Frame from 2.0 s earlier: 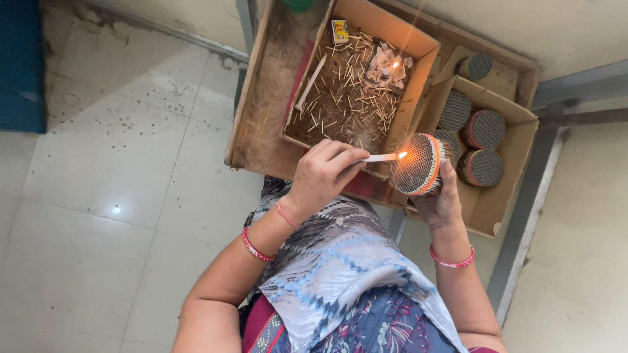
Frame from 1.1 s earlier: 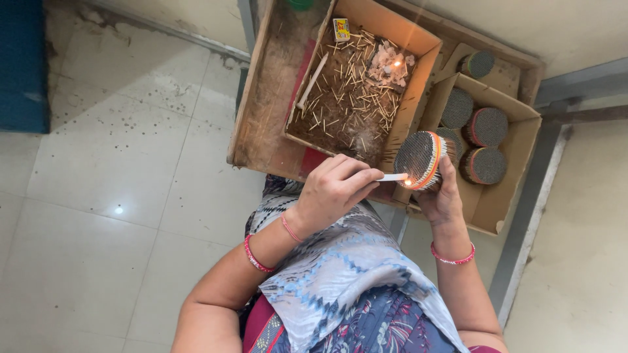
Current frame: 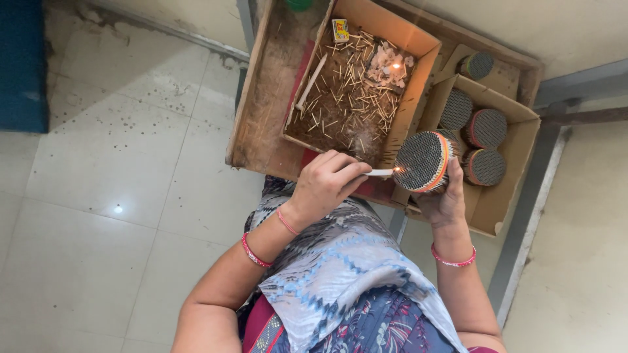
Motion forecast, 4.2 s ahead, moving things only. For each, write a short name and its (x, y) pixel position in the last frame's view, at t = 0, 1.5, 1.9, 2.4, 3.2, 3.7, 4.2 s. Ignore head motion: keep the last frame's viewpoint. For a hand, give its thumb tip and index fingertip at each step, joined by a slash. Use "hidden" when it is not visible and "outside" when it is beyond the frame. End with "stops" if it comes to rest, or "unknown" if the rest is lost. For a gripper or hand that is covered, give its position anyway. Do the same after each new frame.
lit white candle: (378, 173) (379, 161) (388, 171) (374, 151) (380, 174) (382, 155) (380, 165)
round bundle of thin tubes with orange band: (425, 163) (411, 169) (410, 168) (405, 173) (416, 167) (406, 175) (412, 172)
left hand: (363, 178)/(366, 168) (364, 165)/(366, 156) (371, 177)/(374, 164) (359, 157)/(359, 147) (367, 179)/(368, 168) (367, 160)/(367, 150) (366, 170)/(368, 160)
right hand: (459, 158)/(429, 143) (442, 164)/(417, 149) (439, 164)/(414, 153) (433, 168)/(407, 157) (446, 164)/(419, 150) (432, 170)/(405, 159) (438, 168)/(413, 157)

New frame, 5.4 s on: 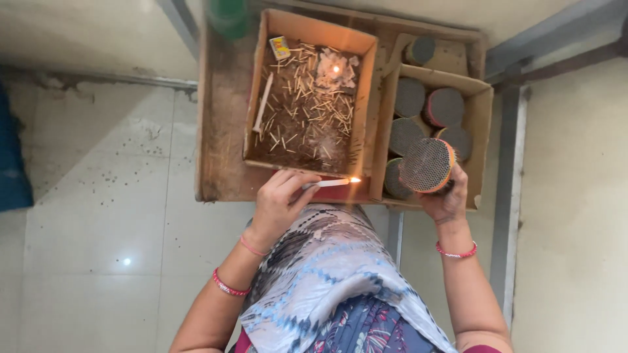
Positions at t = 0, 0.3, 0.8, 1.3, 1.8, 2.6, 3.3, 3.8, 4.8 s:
lit white candle: (330, 183) (332, 184) (328, 185) (292, 161) (319, 128) (324, 157) (320, 162) (318, 162) (318, 168)
round bundle of thin tubes with orange band: (428, 165) (460, 178) (438, 184) (441, 195) stops
round bundle of thin tubes with red and yellow bands: (453, 143) (453, 143) (453, 143) (449, 150) (343, 207) (350, 176) (356, 178) (357, 177) (358, 173)
left hand: (317, 189)/(317, 179) (318, 188)/(319, 180) (313, 191)/(314, 180) (274, 171)/(274, 163) (301, 146)/(301, 141) (303, 161)/(305, 155) (306, 166)/(306, 158) (307, 167)/(305, 158) (306, 173)/(305, 164)
right hand: (459, 165)/(431, 145) (471, 173)/(456, 165) (442, 178)/(440, 169) (427, 166)/(464, 136) (343, 229)/(335, 167) (379, 180)/(358, 162) (387, 167)/(364, 162) (386, 167)/(370, 159) (389, 160)/(372, 153)

